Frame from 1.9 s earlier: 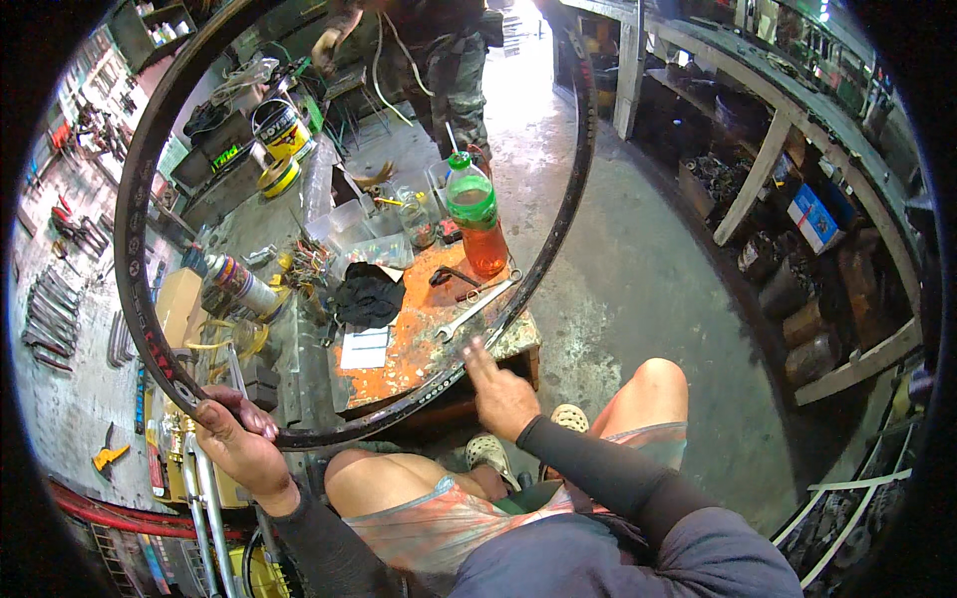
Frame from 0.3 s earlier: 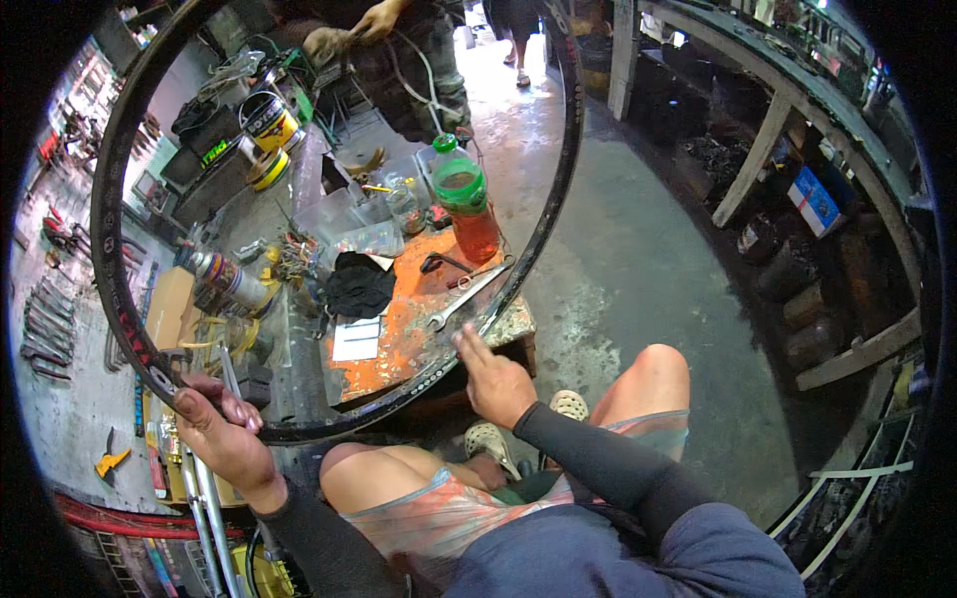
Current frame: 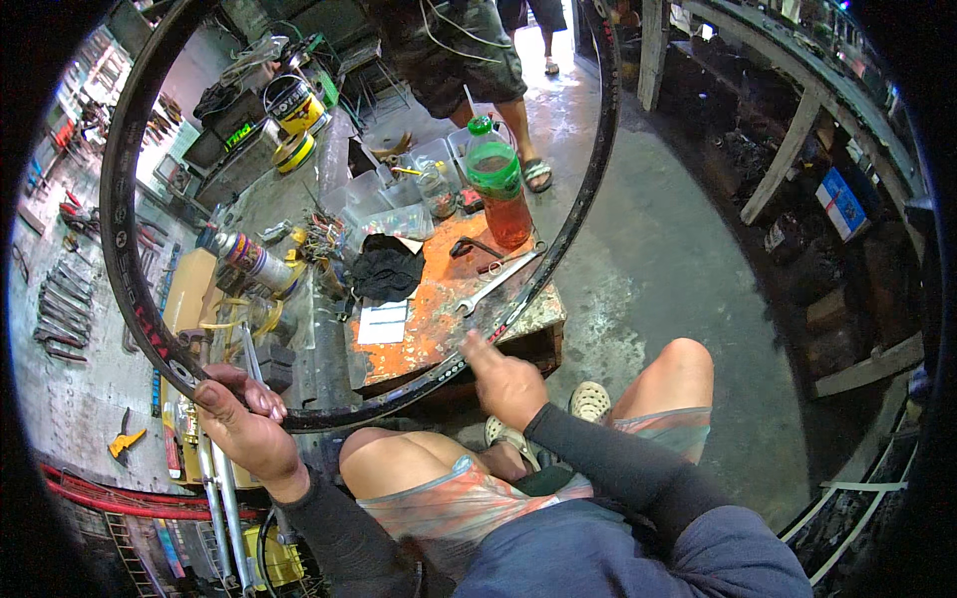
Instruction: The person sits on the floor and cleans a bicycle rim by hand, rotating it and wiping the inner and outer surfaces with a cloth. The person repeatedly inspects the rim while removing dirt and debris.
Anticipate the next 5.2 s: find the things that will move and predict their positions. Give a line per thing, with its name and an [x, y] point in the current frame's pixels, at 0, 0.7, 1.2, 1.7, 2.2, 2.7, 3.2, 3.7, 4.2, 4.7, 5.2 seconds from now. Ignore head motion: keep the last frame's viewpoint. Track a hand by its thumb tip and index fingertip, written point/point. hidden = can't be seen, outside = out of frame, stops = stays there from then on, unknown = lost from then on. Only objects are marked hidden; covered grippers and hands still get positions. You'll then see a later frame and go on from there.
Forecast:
black bicycle rim: [359, 179] [343, 193] [345, 190] [346, 190] [347, 190] [355, 180] [358, 184] [352, 187] [352, 184] [364, 177] [434, 148]
small grey cleaning scrap: hidden [442, 366] [453, 355] hidden hidden hidden hidden hidden hidden [429, 378] [557, 361]
left hand: [191, 387]/[238, 378] [194, 399]/[246, 393] [201, 407]/[244, 390] [201, 407]/[245, 385] [204, 407]/[245, 386] [202, 410]/[244, 388] [202, 412]/[244, 388] [197, 411]/[243, 391] [200, 412]/[244, 394] [199, 411]/[242, 392] [167, 305]/[126, 267]
right hand: [482, 381]/[463, 347] [473, 388]/[449, 365] [472, 373]/[454, 358] [473, 367]/[464, 356] [470, 372]/[460, 361] [470, 372]/[453, 357] [454, 385]/[436, 370] [414, 410]/[396, 395] [446, 390]/[428, 377] [458, 396]/[434, 382] [566, 366]/[558, 356]

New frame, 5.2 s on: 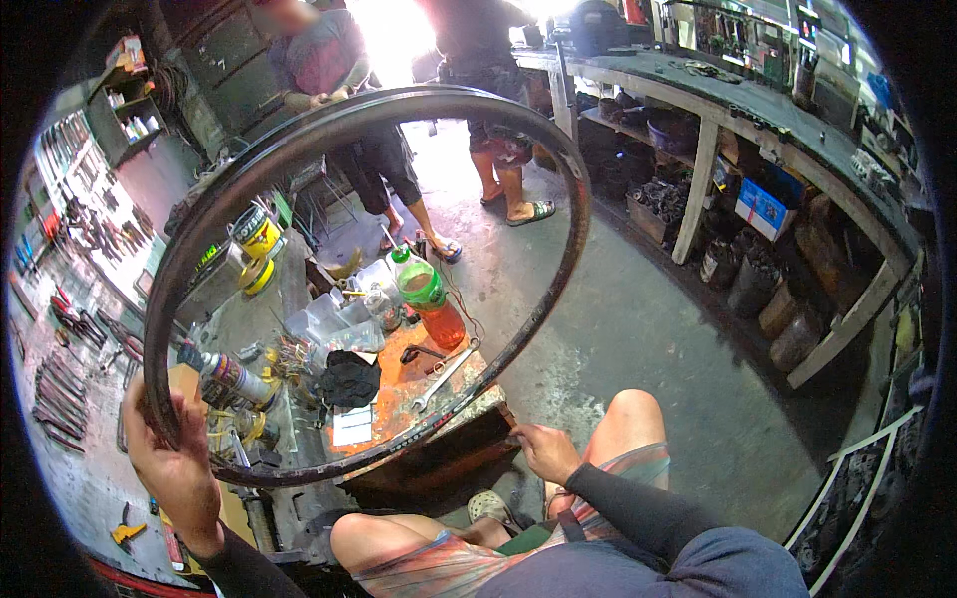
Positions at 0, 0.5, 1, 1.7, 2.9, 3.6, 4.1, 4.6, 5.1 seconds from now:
black bicycle rim: [366, 284] [375, 255] [347, 284] [295, 319] [297, 323] [315, 316] [309, 316] [332, 305] [329, 300]
small grey cleaning scrap: [513, 435] [516, 441] [497, 392] [480, 401] [457, 414] hidden hidden [489, 381] [487, 384]
left hand: [190, 401]/[153, 371] [180, 385]/[188, 382] [230, 422]/[231, 405] [249, 411]/[251, 413] [234, 433]/[250, 424] [227, 429]/[246, 426] stops
right hand: [521, 437]/[513, 431] [522, 449]/[515, 440] [509, 399]/[498, 391] [500, 409]/[483, 402] [469, 430]/[451, 415] [440, 464]/[419, 436] [468, 447]/[440, 424] [511, 412]/[488, 378] [501, 427]/[477, 397]

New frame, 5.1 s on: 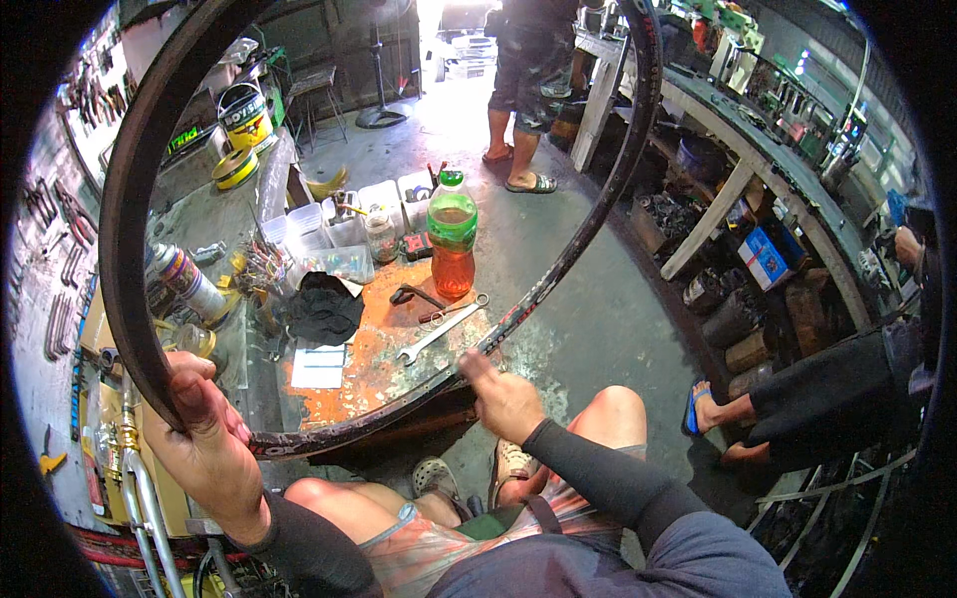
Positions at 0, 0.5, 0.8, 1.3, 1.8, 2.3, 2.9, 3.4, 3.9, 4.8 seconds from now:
black bicycle rim: [380, 197] [387, 199] [382, 198] [372, 201] [415, 202] [625, 480] [627, 465] [629, 473] [625, 476] [618, 475]
small grey cleaning scrap: [480, 347] [478, 349] [471, 350] [409, 393] [456, 362] [441, 378] [427, 395] [480, 348] [459, 366] [407, 419]
left hand: [178, 371]/[199, 364] [191, 376]/[205, 367] [183, 379]/[204, 371] [182, 374]/[202, 365] [201, 411]/[222, 391] outside/[477, 590] outside/[489, 588] outside/[496, 591] outside outside
right hand: [485, 397]/[467, 359] [496, 381]/[482, 346] [483, 391]/[470, 349] [434, 431]/[412, 392] [473, 383]/[454, 365] [463, 393]/[444, 381] [449, 411]/[428, 397] [493, 359]/[478, 347] [479, 373]/[464, 361] [436, 434]/[406, 422]

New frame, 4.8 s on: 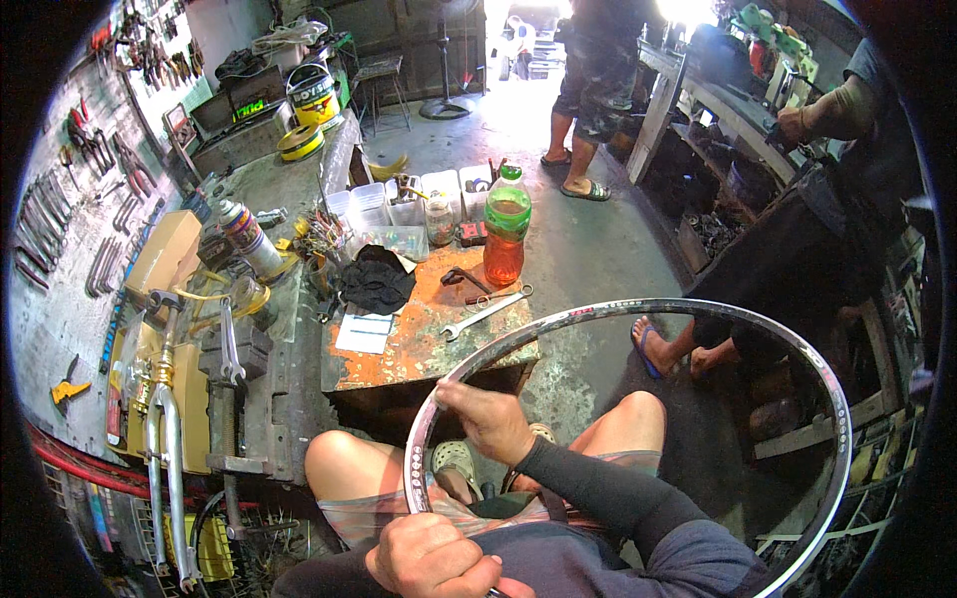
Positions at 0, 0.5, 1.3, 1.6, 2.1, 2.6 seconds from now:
black bicycle rim: [627, 457] [628, 460] [622, 457] [631, 452] [628, 449] [641, 444]
small grey cleaning scrap: [441, 390] [470, 362] [418, 419] [421, 420] [425, 404] [440, 387]
left hand: [528, 589]/[485, 561] [514, 594]/[486, 560] outside/[479, 563] outside/[474, 564] [515, 595]/[474, 563] [500, 586]/[471, 562]
right hand: [466, 408]/[440, 392] [488, 377]/[469, 359] [449, 431]/[425, 417] [448, 437]/[423, 423] [444, 421]/[427, 407] [459, 405]/[441, 386]

